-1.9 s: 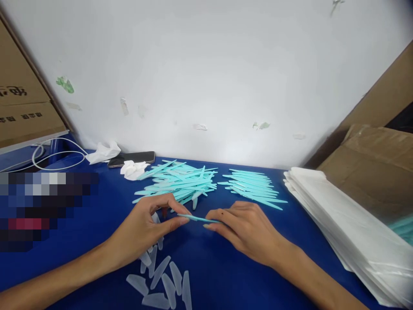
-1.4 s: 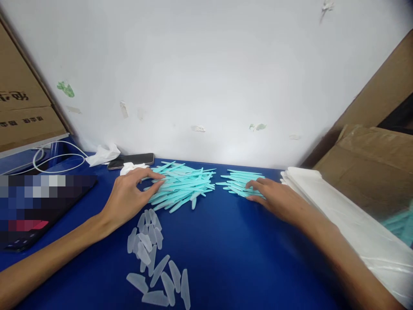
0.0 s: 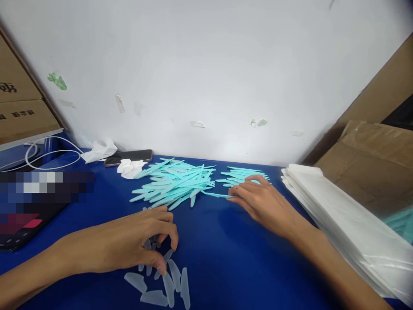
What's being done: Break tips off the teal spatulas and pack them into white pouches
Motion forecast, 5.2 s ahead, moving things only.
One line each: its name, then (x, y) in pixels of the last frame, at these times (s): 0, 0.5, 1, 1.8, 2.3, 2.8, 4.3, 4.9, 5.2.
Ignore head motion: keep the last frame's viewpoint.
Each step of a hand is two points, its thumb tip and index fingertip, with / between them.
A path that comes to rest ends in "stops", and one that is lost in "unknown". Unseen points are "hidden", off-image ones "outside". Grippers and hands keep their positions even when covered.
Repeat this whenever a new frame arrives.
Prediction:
teal spatula: (226, 196) (218, 199) (205, 210) (207, 218) (178, 175) hidden hidden hidden hidden
clear plastic cap: (165, 258) (178, 228) (179, 208) (183, 219) hidden hidden hidden hidden hidden
clear plastic cap: (185, 287) (185, 287) (185, 287) (185, 287) (185, 287) (185, 287) (181, 206) (186, 212) (186, 217)
left hand: (169, 276)/(171, 256) (184, 220)/(177, 222) (179, 202)/(169, 209) (189, 218)/(189, 220) (161, 176)/(159, 176) (168, 191)/(171, 187) (183, 206)/(183, 210) (187, 212)/(189, 214) (190, 216)/(191, 220)
right hand: (232, 199)/(230, 197) (227, 204)/(219, 201) (223, 210)/(210, 211) (212, 222)/(203, 220) (248, 180)/(247, 180) (248, 191)/(250, 192) (224, 207)/(218, 205) (227, 204)/(217, 205) (223, 210)/(211, 211)

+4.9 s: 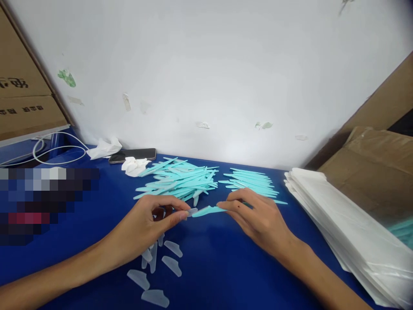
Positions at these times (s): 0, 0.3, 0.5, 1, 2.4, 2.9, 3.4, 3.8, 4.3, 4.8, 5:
teal spatula: (219, 209) (216, 212) (213, 215) (207, 196) hidden hidden hidden hidden hidden hidden hidden
clear plastic cap: (191, 211) (191, 216) (194, 216) (186, 198) hidden hidden hidden hidden hidden hidden hidden
teal spatula: hidden hidden hidden hidden (225, 200) (213, 210) (208, 217) (208, 210) (185, 180) hidden hidden
clear plastic cap: hidden hidden hidden hidden (174, 211) (185, 209) (190, 217) (193, 210) hidden hidden hidden
teal spatula: hidden hidden hidden hidden hidden hidden hidden hidden hidden (258, 203) (257, 192)
left hand: (192, 211)/(193, 213) (195, 216)/(195, 219) (195, 216)/(195, 219) (182, 198)/(182, 198) (179, 213)/(184, 213) (189, 207)/(189, 216) (194, 219)/(195, 214) (183, 218)/(196, 206) (167, 185)/(172, 177) (164, 216)/(169, 215) (162, 232)/(167, 231)
right hand: (231, 205)/(222, 205) (227, 211)/(215, 211) (222, 214)/(208, 212) (225, 202)/(219, 188) (231, 204)/(226, 199) (228, 212)/(214, 209) (222, 218)/(205, 216) (227, 213)/(209, 209) (256, 188)/(256, 190) (256, 197)/(258, 203) (253, 188)/(249, 189)

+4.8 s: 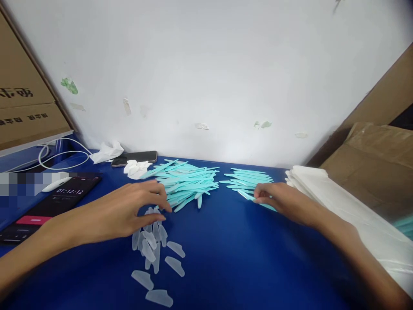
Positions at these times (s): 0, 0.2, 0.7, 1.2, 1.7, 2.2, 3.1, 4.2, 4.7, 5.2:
teal spatula: (259, 201) (258, 191) (223, 209) (219, 211) (215, 212) (192, 184) hidden hidden hidden hidden
clear plastic cap: hidden (161, 229) (183, 219) (188, 210) (191, 212) (176, 185) hidden hidden hidden hidden
teal spatula: hidden hidden hidden hidden hidden hidden (253, 189) (217, 208) (214, 211) (208, 220)
clear plastic cap: hidden hidden hidden hidden hidden hidden (159, 215) (185, 211) (186, 210) (194, 221)
left hand: (166, 217)/(170, 216) (165, 232)/(169, 232) (179, 219)/(179, 220) (182, 213)/(187, 209) (186, 213)/(189, 214) (172, 190)/(175, 185) (161, 218)/(164, 217) (182, 216)/(190, 212) (182, 217)/(193, 209) (187, 225)/(199, 219)
right hand: (257, 196)/(259, 202) (253, 187)/(250, 188) (227, 212)/(222, 209) (225, 215)/(217, 210) (226, 214)/(217, 208) (239, 189)/(232, 178) (253, 187)/(255, 189) (222, 214)/(215, 207) (223, 214)/(214, 210) (213, 225)/(203, 214)

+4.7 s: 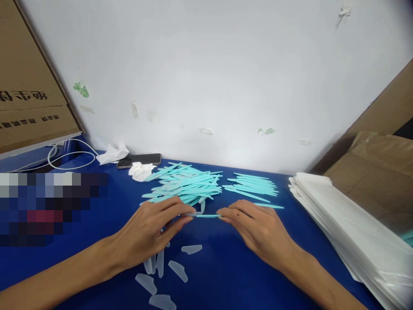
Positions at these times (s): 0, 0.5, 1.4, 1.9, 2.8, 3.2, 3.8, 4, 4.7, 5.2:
teal spatula: (218, 216) (212, 226) (210, 213) (188, 182) hidden hidden hidden hidden hidden hidden
clear plastic cap: (190, 214) (199, 225) (191, 211) hidden hidden hidden hidden hidden hidden hidden
teal spatula: hidden hidden hidden hidden (228, 208) (227, 207) (214, 217) (211, 221) hidden hidden
clear plastic cap: (192, 249) (192, 249) (192, 249) (192, 249) (191, 242) (186, 210) (192, 214) (195, 217) hidden hidden
left hand: (187, 221)/(197, 213) (192, 229)/(204, 224) (182, 211)/(193, 210) (170, 186)/(173, 182) (189, 244)/(197, 248) (188, 214)/(194, 214) (197, 214)/(195, 215) (197, 217)/(197, 218) (176, 189)/(177, 182) (170, 241)/(169, 242)
right hand: (227, 219)/(219, 215) (217, 231)/(207, 218) (223, 219)/(216, 220) (254, 191)/(251, 193) (231, 211)/(227, 209) (232, 212)/(222, 203) (222, 222)/(209, 213) (218, 227)/(205, 214) (245, 198)/(245, 201) (244, 200)/(239, 196)

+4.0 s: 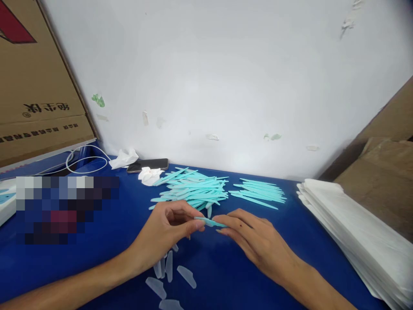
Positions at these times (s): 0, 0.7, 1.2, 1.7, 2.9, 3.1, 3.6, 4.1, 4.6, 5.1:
teal spatula: hidden (252, 205) (248, 202) (231, 216) (209, 193) (201, 186) hidden hidden hidden hidden
clear plastic cap: hidden (174, 241) (180, 245) (198, 217) (191, 194) (185, 187) hidden hidden hidden hidden
teal spatula: hidden hidden hidden hidden hidden hidden hidden (265, 193) (230, 217) (225, 227)
clear plastic cap: hidden hidden hidden hidden hidden hidden (166, 227) (184, 224) (197, 214) (208, 226)
left hand: (207, 222)/(206, 223) (186, 194)/(186, 186) (180, 244)/(179, 245) (200, 215)/(197, 220) (191, 198)/(192, 197) (183, 191)/(183, 187) (167, 228)/(171, 228) (180, 226)/(178, 226) (193, 216)/(198, 216) (200, 229)/(212, 227)
right hand: (227, 232)/(214, 218) (253, 204)/(253, 207) (252, 205)/(247, 201) (242, 221)/(227, 207) (252, 198)/(244, 186) (261, 197)/(258, 188) (266, 197)/(260, 193) (265, 194)/(263, 192) (236, 221)/(227, 214) (228, 232)/(218, 226)

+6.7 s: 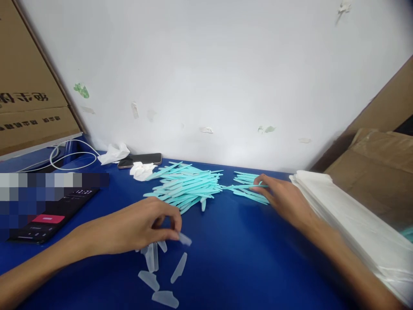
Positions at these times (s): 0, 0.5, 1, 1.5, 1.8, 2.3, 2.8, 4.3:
teal spatula: (248, 187) (222, 203) (222, 201) (214, 209) (192, 182) hidden hidden hidden
clear plastic cap: (183, 239) (187, 200) (186, 198) (192, 207) (176, 184) hidden hidden hidden
teal spatula: hidden hidden hidden hidden hidden hidden (250, 192) (216, 220)
clear plastic cap: (179, 268) (179, 268) (179, 268) (179, 268) (179, 268) (179, 268) (179, 265) (195, 217)
left hand: (181, 234)/(177, 235) (184, 198)/(182, 203) (184, 198)/(181, 203) (188, 204)/(187, 211) (176, 185)/(173, 188) (175, 193)/(176, 191) (184, 272)/(186, 262) (198, 215)/(195, 218)
right hand: (254, 186)/(257, 187) (241, 205)/(236, 203) unknown

